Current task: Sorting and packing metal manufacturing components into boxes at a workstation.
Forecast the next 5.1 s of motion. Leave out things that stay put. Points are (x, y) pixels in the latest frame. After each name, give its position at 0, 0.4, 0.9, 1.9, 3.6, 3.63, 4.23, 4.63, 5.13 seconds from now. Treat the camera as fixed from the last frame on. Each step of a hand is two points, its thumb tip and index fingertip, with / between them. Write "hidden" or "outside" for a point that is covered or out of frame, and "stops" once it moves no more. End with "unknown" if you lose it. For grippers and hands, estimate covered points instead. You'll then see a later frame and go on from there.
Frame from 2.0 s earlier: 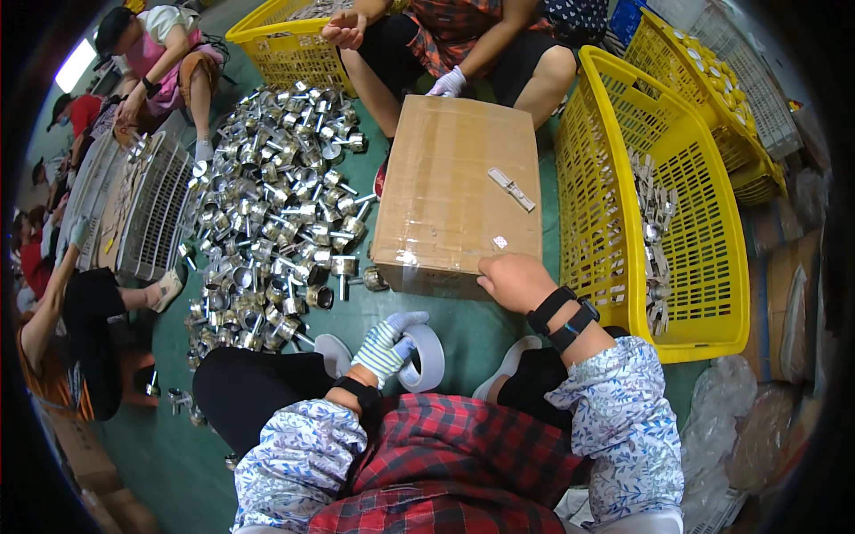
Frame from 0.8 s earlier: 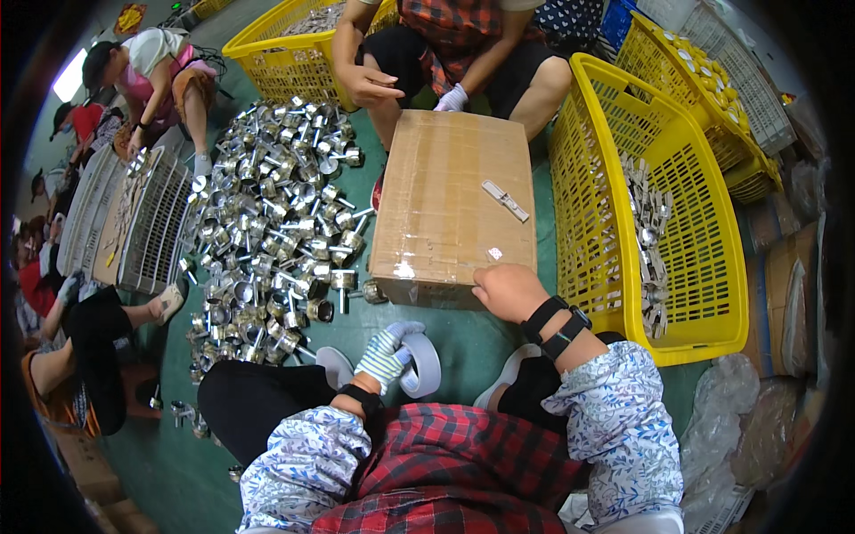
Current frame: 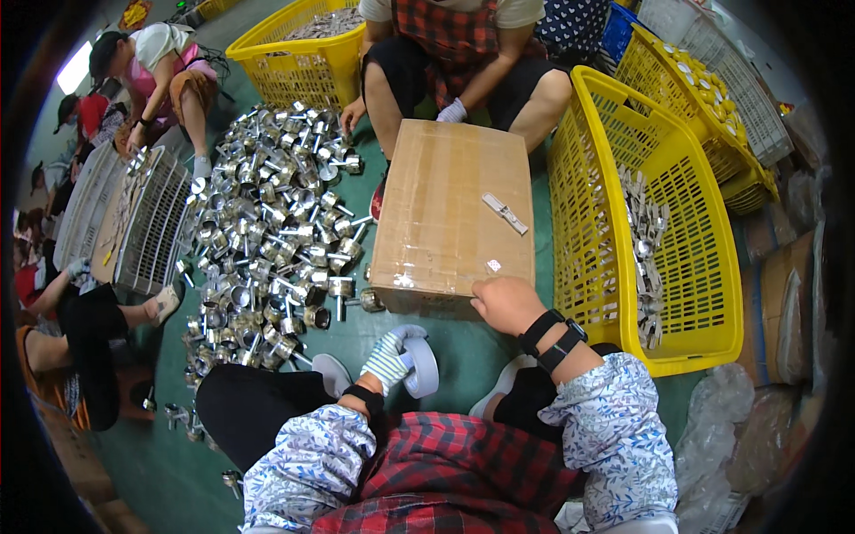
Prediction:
roll of whitish tape: (422, 367) (426, 360) (425, 343) (420, 334) (436, 332) stops
left hand: (412, 355)/(421, 334) (416, 346)/(426, 327) (419, 328)/(422, 311) (412, 317)/(416, 302) stops
right hand: (478, 303)/(486, 300) (476, 300)/(487, 299) (467, 303)/(485, 298) (469, 290)/(480, 289) (515, 254)/(517, 231) stops

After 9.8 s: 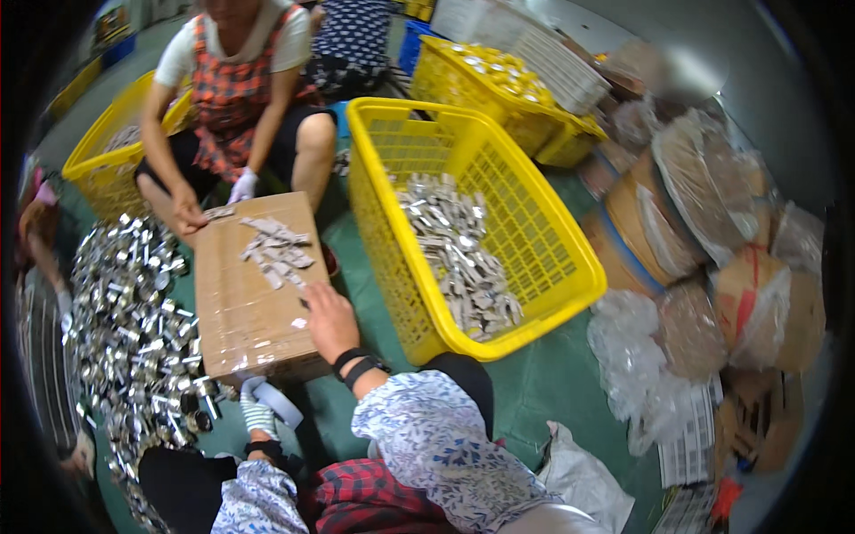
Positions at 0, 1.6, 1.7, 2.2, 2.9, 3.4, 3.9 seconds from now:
small dark cutting blade: (305, 303) hidden hidden hidden hidden (258, 331) (279, 337)
right hand: (315, 308)/(312, 289) outside outside outside (299, 533)/outside (273, 330)/(267, 324) (291, 335)/(290, 329)

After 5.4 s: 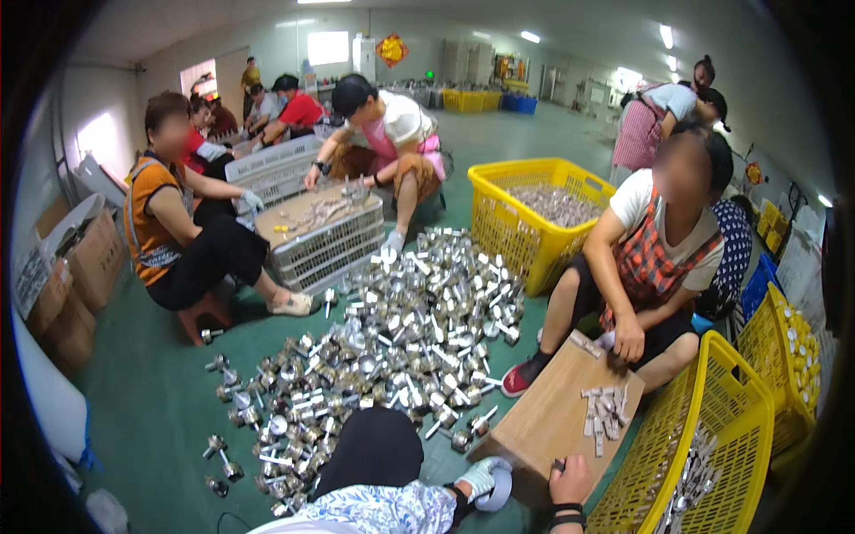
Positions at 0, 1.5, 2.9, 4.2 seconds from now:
roll of whitish tape: (497, 489) (484, 486) (482, 487) (471, 483)

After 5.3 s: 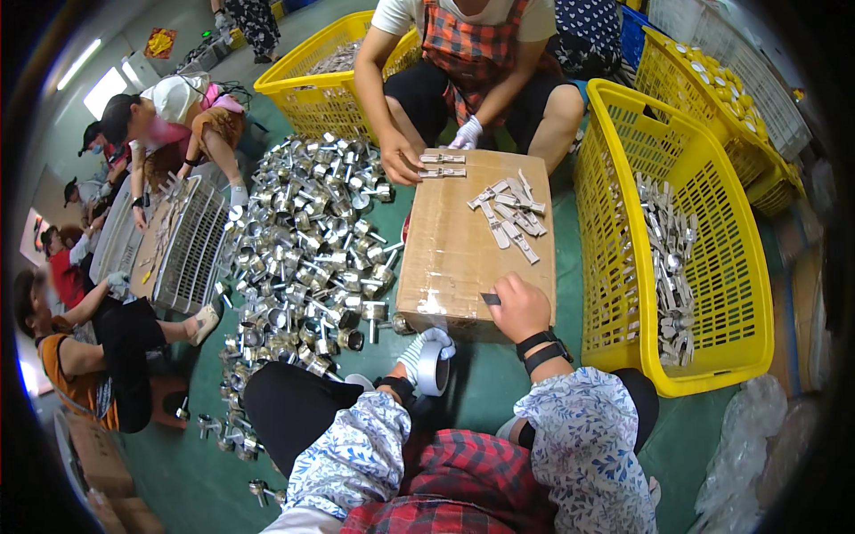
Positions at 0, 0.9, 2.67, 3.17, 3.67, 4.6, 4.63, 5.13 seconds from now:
roll of whitish tape: (432, 367) (410, 381) stops
left hand: (438, 336)/(439, 338) (414, 350)/(415, 353) (412, 362)/(414, 362) (408, 351)/(413, 355) (406, 350)/(412, 353) (397, 351)/(408, 354) stops

